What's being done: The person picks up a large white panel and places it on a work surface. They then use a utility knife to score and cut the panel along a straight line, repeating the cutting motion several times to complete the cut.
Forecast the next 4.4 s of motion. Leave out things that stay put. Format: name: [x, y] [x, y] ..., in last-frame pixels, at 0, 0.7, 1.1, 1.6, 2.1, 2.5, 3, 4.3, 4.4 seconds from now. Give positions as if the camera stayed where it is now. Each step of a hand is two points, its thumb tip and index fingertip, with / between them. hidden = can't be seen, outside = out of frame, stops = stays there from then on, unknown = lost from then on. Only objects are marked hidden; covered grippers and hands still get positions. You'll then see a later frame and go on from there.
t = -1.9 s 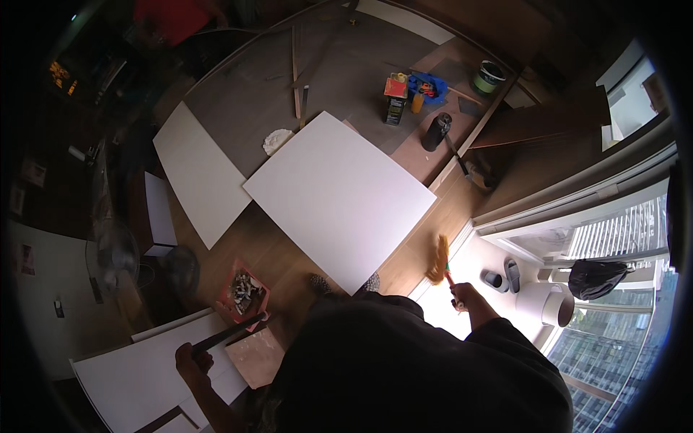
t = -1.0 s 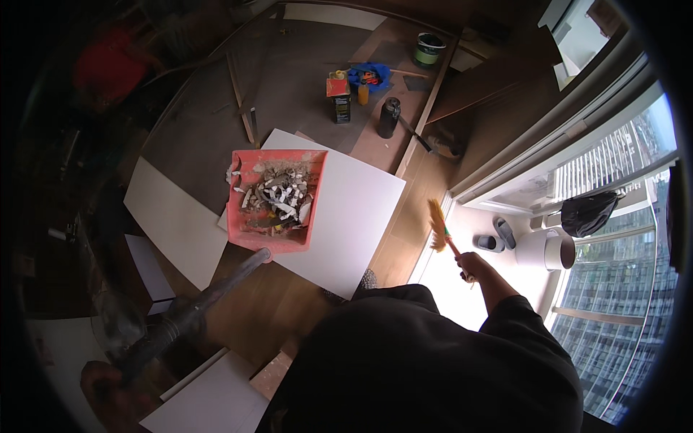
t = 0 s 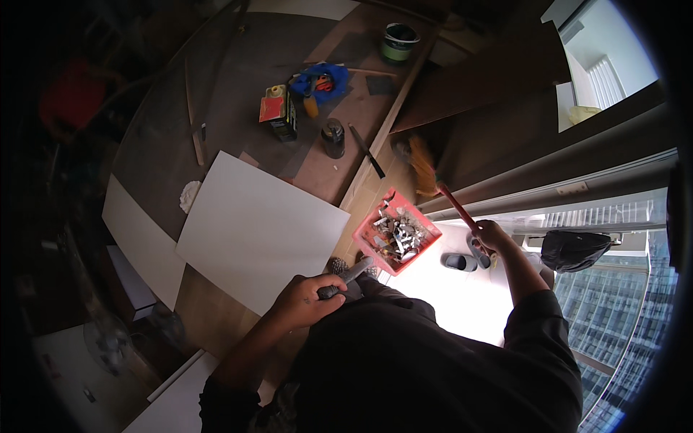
red dustpan with long dark handle: [397, 233] [387, 207] [383, 190] [387, 187] [390, 184] [391, 188] [385, 189] stops
broom with red handle: [448, 196] [415, 157] [406, 155] [406, 155] [410, 157] [415, 163] [420, 164] [402, 173] [401, 173]
left hand: [341, 298]/[340, 290] [391, 239]/[388, 237] [413, 215]/[408, 213] [432, 187]/[424, 188] [446, 178]/[435, 179] [443, 200]/[423, 194] [379, 305]/[363, 311] [328, 330]/[338, 336] [321, 330]/[330, 336]
right hand: [473, 229]/[470, 231] [453, 186]/[444, 176] [450, 177]/[436, 167] [445, 176]/[432, 167] [448, 171]/[440, 161] [458, 174]/[453, 167] [461, 180]/[449, 168] [424, 179]/[423, 171] [424, 185]/[423, 178]

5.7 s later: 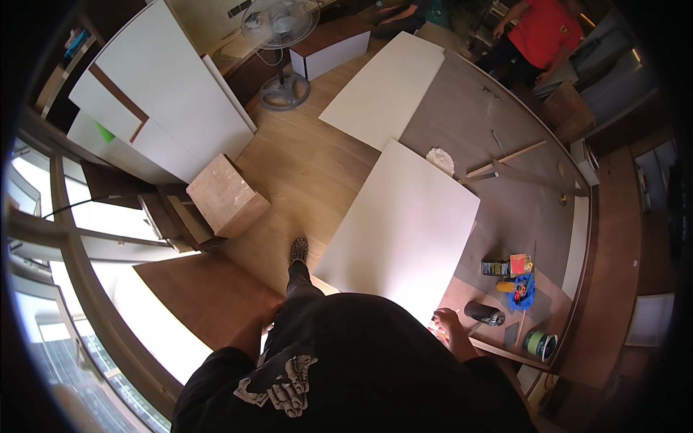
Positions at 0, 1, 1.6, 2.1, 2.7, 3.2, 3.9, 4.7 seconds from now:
large white panel with brown edge: [173, 92] [173, 92] [173, 92] [184, 92] [182, 91] [178, 94] [184, 92] [189, 107]
left hand: [284, 302]/[286, 308] [279, 257]/[284, 255] [205, 138]/[204, 139] [132, 45]/[124, 42] [127, 51]/[119, 46] [130, 50]/[121, 48] [115, 66]/[110, 74] [142, 117]/[150, 119]
right hand: [435, 313]/[434, 313] [375, 330]/[379, 326] [375, 285]/[378, 284] [361, 238]/[367, 237] [370, 217]/[372, 217] [373, 153]/[373, 155] [260, 35]/[263, 36] [161, 18]/[158, 16]

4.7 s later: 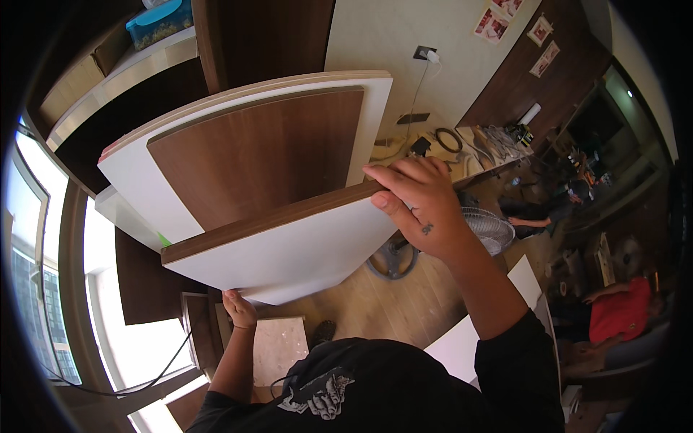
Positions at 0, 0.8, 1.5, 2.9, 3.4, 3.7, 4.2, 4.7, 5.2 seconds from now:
large white panel with brown edge: [292, 251] [307, 245] [316, 232] [304, 232] [301, 225] [292, 228] [279, 233] [293, 259] [308, 246]
left hand: [229, 290]/[237, 275] [235, 288]/[242, 268] [238, 281]/[244, 266] [228, 278]/[239, 269] [219, 276]/[228, 265] [221, 286]/[229, 271] [237, 291]/[240, 286] [269, 308]/[261, 297] [273, 301]/[269, 291]
right hand: [378, 200]/[372, 167] [413, 193]/[389, 166] [401, 182]/[393, 167] [464, 194]/[465, 199] [417, 181]/[401, 180] [402, 207]/[383, 208] [382, 232]/[373, 226] [362, 269]/[367, 247] [386, 276]/[388, 253]

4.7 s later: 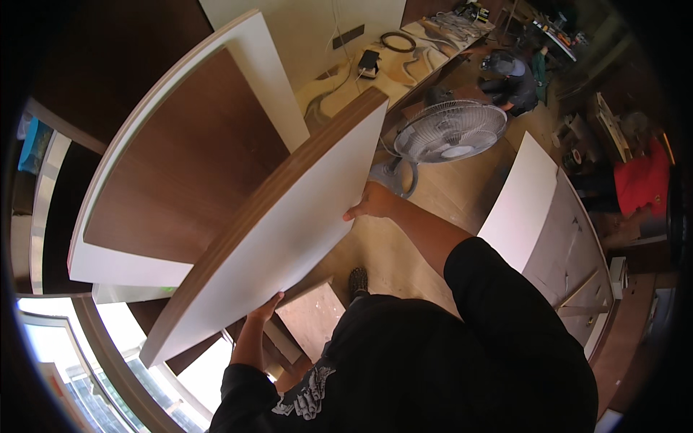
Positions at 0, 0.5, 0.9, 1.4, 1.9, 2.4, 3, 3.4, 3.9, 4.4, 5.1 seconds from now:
large white panel with brown edge: [287, 233] [295, 215] [376, 169] [572, 223] [604, 323] [589, 368] [528, 408] [498, 399] [472, 386] stops
left hand: [284, 293]/[274, 284] [283, 285]/[276, 277] [323, 273]/[317, 259] [471, 273]/[463, 247] [540, 293]/[524, 266] [604, 288]/[597, 279] [567, 365]/[565, 349] [533, 373]/[533, 361] [504, 368]/[507, 357] [500, 371]/[506, 359] [502, 375]/[508, 366]
right hand: [350, 218]/[346, 191] [373, 218]/[367, 191] [461, 228]/[464, 203] [599, 297]/[601, 273] [631, 368]/[631, 355] unknown

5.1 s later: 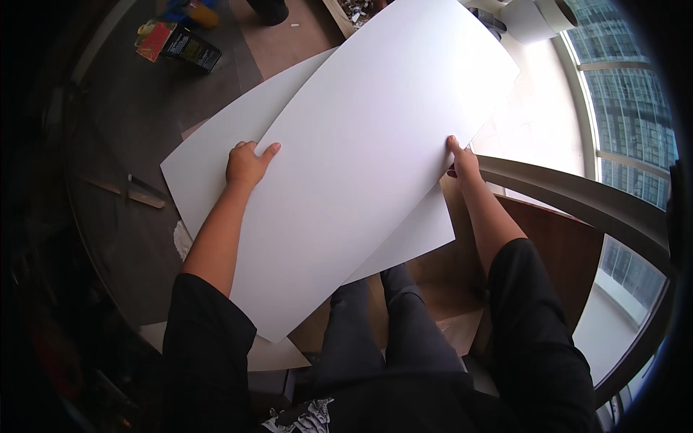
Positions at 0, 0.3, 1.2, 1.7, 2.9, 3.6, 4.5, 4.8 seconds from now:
large white panel with brown edge: [357, 157] [359, 164] [372, 157] [373, 151] [375, 139] [375, 126] [360, 132] [348, 139]
left hand: [277, 147]/[256, 148] [297, 155]/[279, 138] [312, 137]/[294, 116] [306, 138]/[291, 116] [304, 139]/[290, 118] [314, 141]/[298, 119] [324, 142]/[305, 120] [325, 139]/[305, 118]
right hand: [445, 137]/[451, 155] [452, 139]/[450, 150] [466, 139]/[460, 140] [460, 142]/[451, 135] [463, 130]/[452, 129] [490, 102]/[478, 100] [500, 106]/[499, 116] [406, 18]/[409, 10]

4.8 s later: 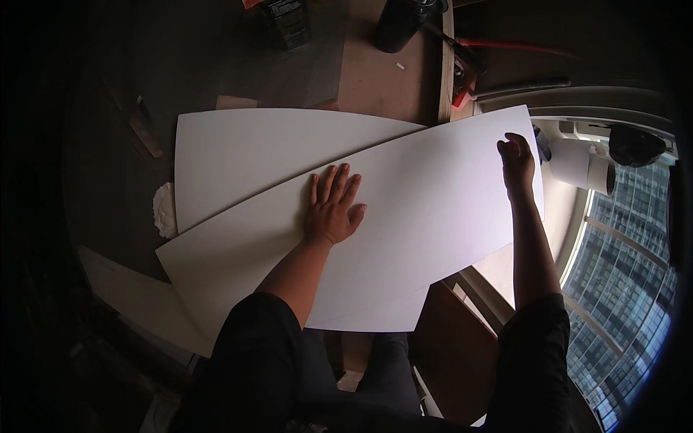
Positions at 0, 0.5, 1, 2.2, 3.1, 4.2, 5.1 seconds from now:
large white panel with brown edge: [384, 222] [356, 239] [368, 233] [411, 224] [430, 208] [438, 201] hidden
long metal file with black handle: [453, 44] [453, 44] [446, 50] [496, 265] [514, 261] [509, 248] [525, 233]
left hand: [363, 205]/[359, 176] [364, 204]/[359, 174] [361, 206]/[355, 176] [417, 175]/[423, 147] [426, 171]/[432, 144] [424, 175]/[432, 147] unknown
right hand: [501, 145]/[507, 137] [464, 56]/[484, 44] [464, 81]/[462, 78] [488, 245]/[481, 247] [503, 259]/[499, 253] [489, 263]/[500, 248] [511, 239]/[515, 229]

